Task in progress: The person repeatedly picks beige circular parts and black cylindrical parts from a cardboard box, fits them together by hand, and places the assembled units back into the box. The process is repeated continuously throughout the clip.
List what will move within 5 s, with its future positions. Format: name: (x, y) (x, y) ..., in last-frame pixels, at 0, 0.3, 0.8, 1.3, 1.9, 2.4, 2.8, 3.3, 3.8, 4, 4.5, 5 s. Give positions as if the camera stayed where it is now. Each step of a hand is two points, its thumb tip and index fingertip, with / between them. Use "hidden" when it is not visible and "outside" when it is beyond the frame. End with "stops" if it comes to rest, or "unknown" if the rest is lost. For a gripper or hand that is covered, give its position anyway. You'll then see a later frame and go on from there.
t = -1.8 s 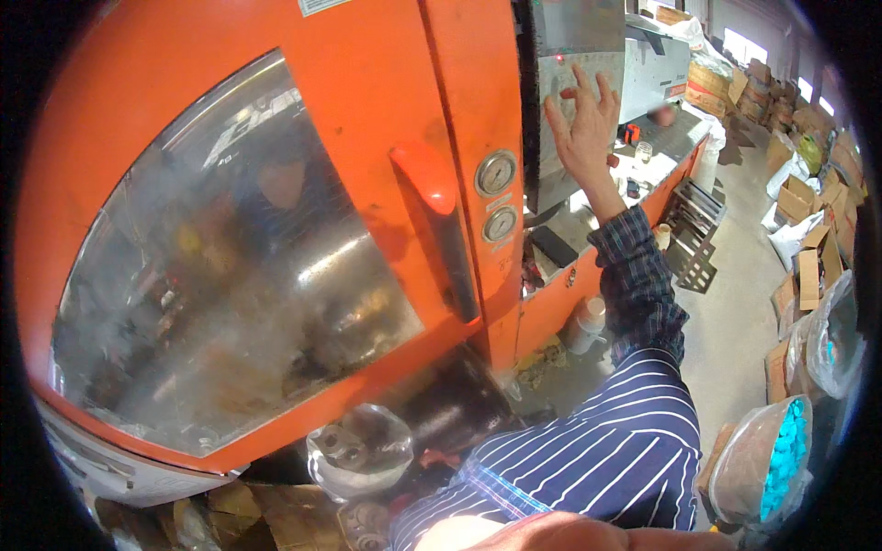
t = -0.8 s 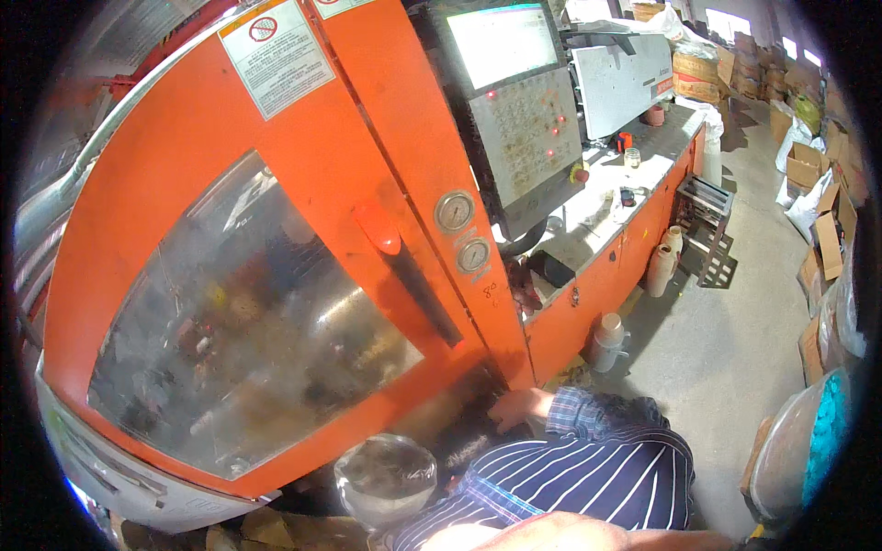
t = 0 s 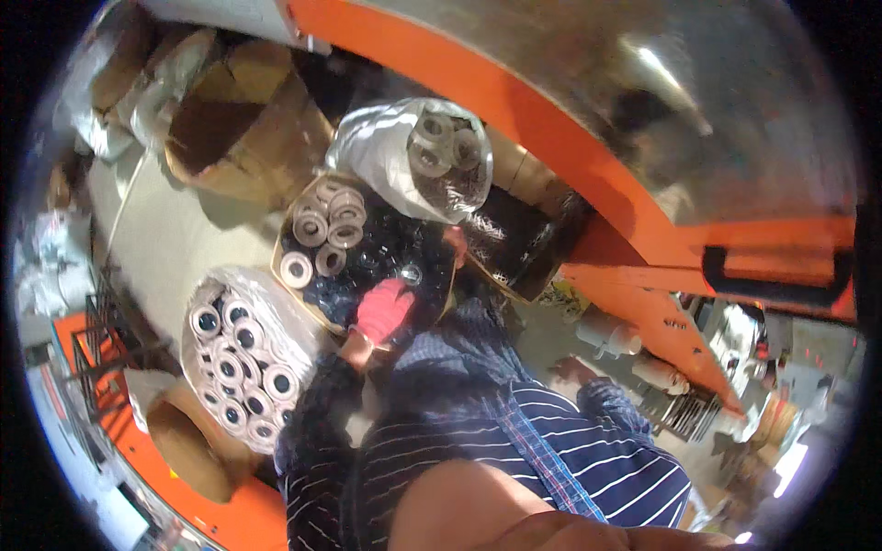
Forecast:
white plastic bag of scrap parts: (413, 158) (413, 158) (419, 157) (429, 144) (423, 150) stops
beige plastic ring: hidden hidden hidden hidden hidden (354, 231) (368, 281) (371, 309) (404, 317) (398, 317) (397, 325) (406, 327)
black cylindrical cap: hidden hidden hidden hidden hidden hidden hidden (408, 285) (408, 313) (408, 324) (403, 328) (410, 334)
left hand: (408, 298)/(400, 281) (454, 238)/(454, 221) (434, 205)/(429, 200) (458, 194)/(455, 191) (393, 297)/(388, 290) (357, 290)/(355, 280) (361, 299)/(356, 289) (378, 335)/(368, 324) (418, 343)/(397, 336) (413, 344)/(395, 333) (403, 351)/(391, 341) (409, 354)/(398, 341)
right hand: (553, 377)/(552, 369) (509, 240)/(510, 241) (481, 171)/(483, 174) (518, 130)/(515, 131) (384, 225)/(383, 215) (358, 238)/(351, 222) (389, 295)/(385, 280) (396, 281)/(395, 274) (403, 324)/(398, 319) (404, 333)/(399, 322) (407, 345)/(406, 322) (412, 347)/(404, 329)

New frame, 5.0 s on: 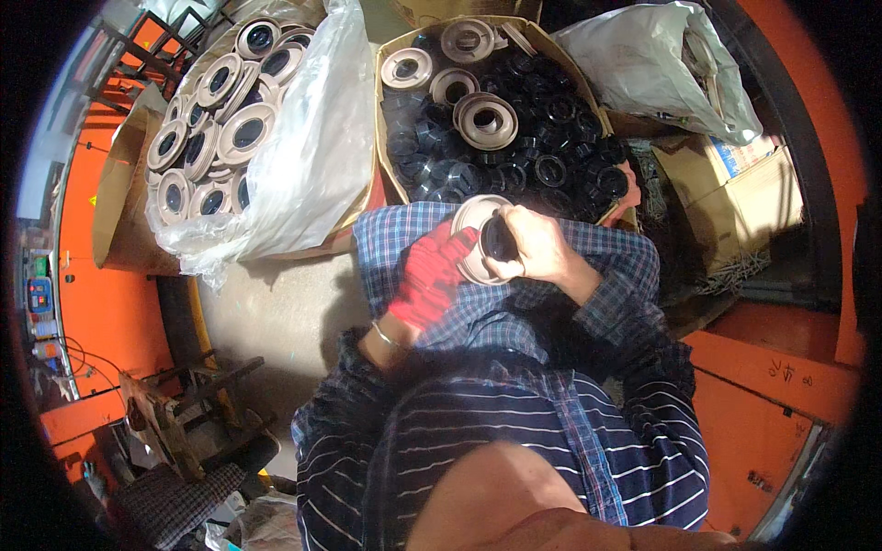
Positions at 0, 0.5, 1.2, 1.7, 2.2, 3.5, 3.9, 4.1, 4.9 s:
beige plastic ring: (485, 240) (500, 255) (330, 137) (248, 128) stops
beige plastic ring: (487, 121) (487, 121) (487, 121) (487, 114) (474, 206) (511, 210) (485, 218) (483, 219) (490, 219)
black cylindrical cap: (499, 237) (509, 255) (347, 171) (249, 128) stops
black cylindrical cap: hidden hidden hidden (546, 159) (502, 205) hidden (503, 218) (506, 219) hidden
left hand: (471, 263)/(475, 227) (483, 258)/(484, 231) (326, 218)/(315, 167) (492, 140)/(500, 111) (499, 212)/(490, 171) (515, 259)/(498, 221) (478, 248)/(471, 213) (480, 248)/(474, 218) (484, 252)/(476, 222)
right hand: (486, 256)/(498, 219) (500, 269)/(502, 227) (510, 199)/(520, 183) (534, 168)/(550, 143) (490, 226)/(503, 173) (526, 203)/(513, 200) (487, 232)/(506, 192) (488, 235)/(504, 191) (505, 208)/(495, 205)

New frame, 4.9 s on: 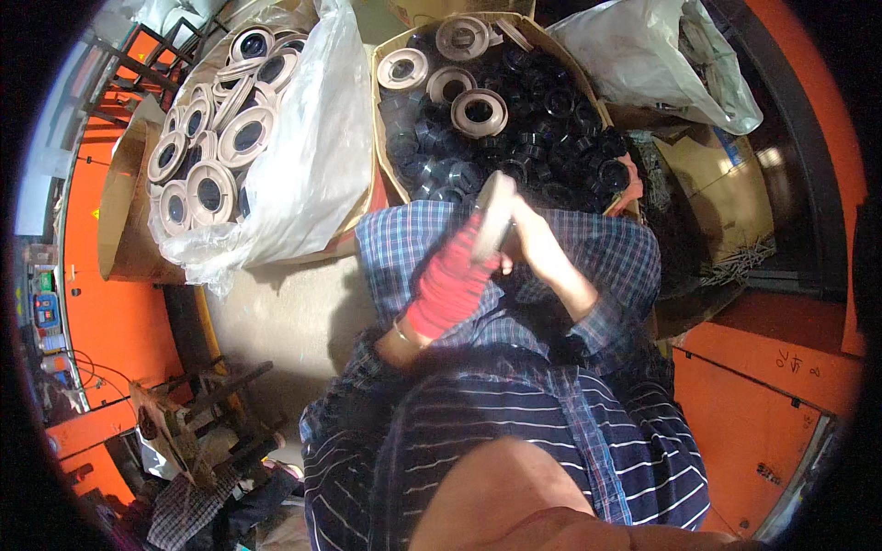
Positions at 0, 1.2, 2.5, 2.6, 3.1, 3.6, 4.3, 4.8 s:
beige plastic ring: (478, 113) (485, 112) (491, 262) (491, 267) (492, 279) (480, 269) (500, 231) (506, 228)
black cylindrical cap: hidden (551, 127) (513, 255) (508, 263) (522, 269) (505, 268) hidden hidden
left hand: (487, 251)/(477, 221) (495, 134)/(481, 105) (483, 264)/(491, 237) (483, 272)/(487, 245) (495, 288)/(493, 260) (479, 278)/(477, 247) (506, 277)/(493, 230) (491, 284)/(493, 244)
right hand: (506, 206)/(497, 203) (549, 136)/(556, 113) (505, 273)/(503, 232) (498, 283)/(495, 245) (513, 286)/(526, 273) (495, 291)/(497, 249) (520, 207)/(498, 204) (525, 210)/(486, 229)

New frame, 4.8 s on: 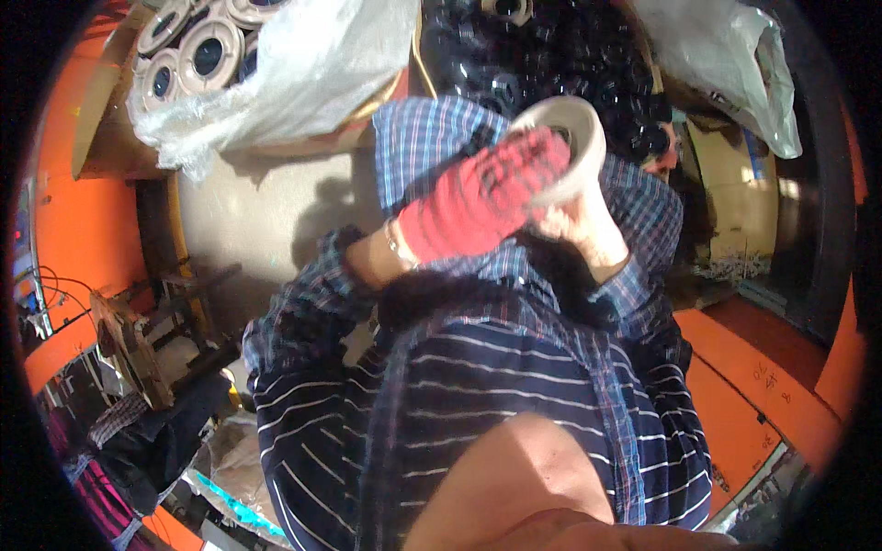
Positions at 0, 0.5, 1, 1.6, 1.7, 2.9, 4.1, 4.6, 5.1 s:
beige plastic ring: outside outside outside (559, 94) (582, 109) hidden hidden hidden hidden
beige plastic ring: (507, 7) (507, 7) (507, 7) (507, 7) (507, 7) (507, 7) (535, 121) (534, 162) (534, 174)
black cylindrical cap: hidden (508, 58) (568, 80) (576, 121) hidden hidden hidden hidden hidden
black cylindrical cap: hidden hidden hidden hidden hidden (545, 32) (580, 406) (559, 418) (583, 426)
left hand: (532, 205)/(558, 158) outside outside (569, 129)/(557, 92) (583, 154)/(569, 109) outside (533, 135)/(517, 104) (536, 171)/(520, 141) (533, 183)/(527, 158)
right hand: (569, 140)/(521, 147) (499, 63)/(516, 59) (555, 84)/(569, 64) (548, 138)/(580, 91) (597, 106)/(577, 96) (537, 48)/(544, 37) unknown

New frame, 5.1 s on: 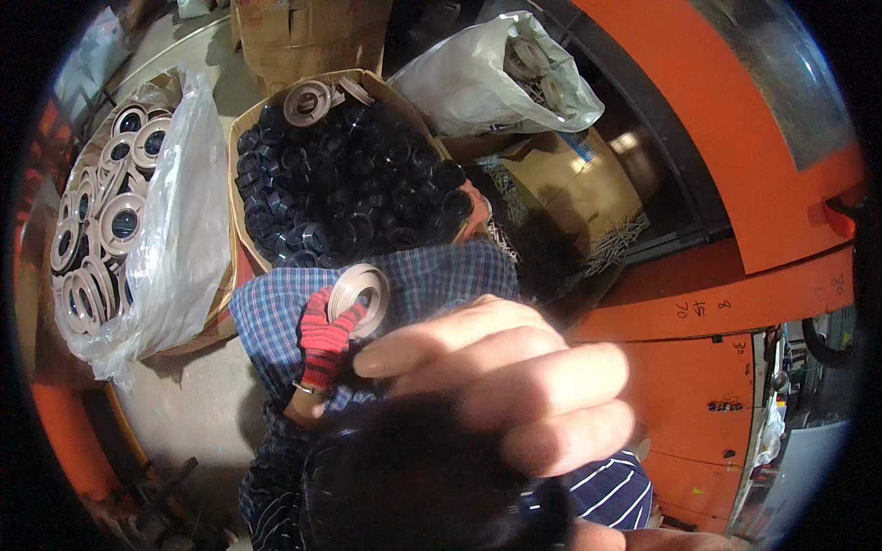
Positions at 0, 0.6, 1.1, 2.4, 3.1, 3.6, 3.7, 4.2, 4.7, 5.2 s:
beige plastic ring: (358, 300) (340, 305) (342, 314) (154, 132) hidden hidden hidden hidden hidden hidden
beige plastic ring: (307, 102) (307, 102) (307, 102) (307, 102) (320, 106) (325, 222) (344, 267) (366, 286) (382, 281) (384, 341)
black cylindrical cap: (427, 482) (335, 316) (344, 320) (155, 130) hidden hidden hidden hidden hidden hidden
black cylindrical cap: hidden hidden hidden (373, 180) (388, 172) (352, 225) (364, 265) (368, 286) (374, 311) (381, 339)
left hand: (359, 308)/(348, 291) (333, 331)/(337, 302) (347, 327)/(343, 298) (182, 168)/(146, 128) (324, 130)/(323, 101) (318, 208)/(328, 196) (330, 255)/(348, 237) (389, 331)/(357, 281) (388, 343)/(374, 293) (336, 390)/(360, 369)
right hand: (614, 545)/(520, 442) (361, 311)/(362, 282) (367, 338)/(366, 274) (379, 184)/(371, 164) (380, 170)/(383, 158) (360, 204)/(348, 188) (362, 255)/(346, 234) (378, 262)/(361, 266) (385, 263)/(357, 282) (380, 328)/(368, 337)

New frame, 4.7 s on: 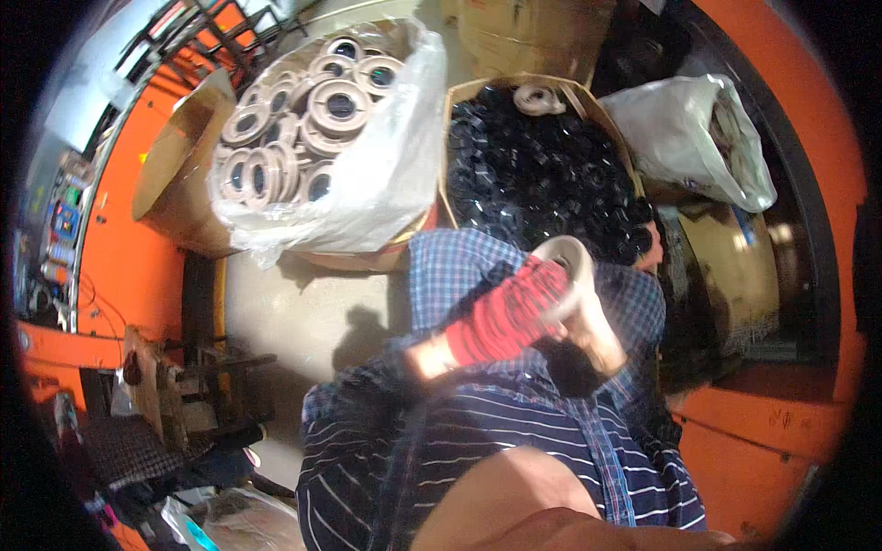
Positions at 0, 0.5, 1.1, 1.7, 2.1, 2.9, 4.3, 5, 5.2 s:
beige plastic ring: (562, 278) (548, 329) (349, 95) (349, 95) (349, 95) (349, 95) (349, 95) hidden hidden
beige plastic ring: (536, 99) (536, 99) (539, 97) (544, 166) (536, 245) (543, 270) (563, 308) (342, 59) (342, 59)
black cylindrical cap: (544, 301) (543, 327) (350, 94) (350, 94) (350, 94) (350, 94) (350, 94) hidden hidden
black cylindrical cap: hidden hidden (590, 183) (594, 180) (581, 243) (560, 283) (565, 303) (342, 58) (342, 58)
black cylindrical cap: hidden hidden hidden hidden hidden hidden hidden (557, 227) (577, 209)
left hand: (553, 332)/(563, 283) (497, 351)/(532, 340) (550, 126)/(546, 89) (540, 177)/(543, 163) (508, 212)/(513, 200) (548, 293)/(546, 263) (542, 347)/(571, 328) (532, 189)/(543, 161) (527, 198)/(537, 188)
right hand: (573, 263)/(539, 270) (551, 316)/(533, 320) (586, 193)/(587, 190) (591, 174)/(595, 175) (569, 262)/(580, 215) (550, 293)/(571, 256) (552, 298)/(533, 291) (556, 237)/(559, 233) (579, 226)/(585, 221)

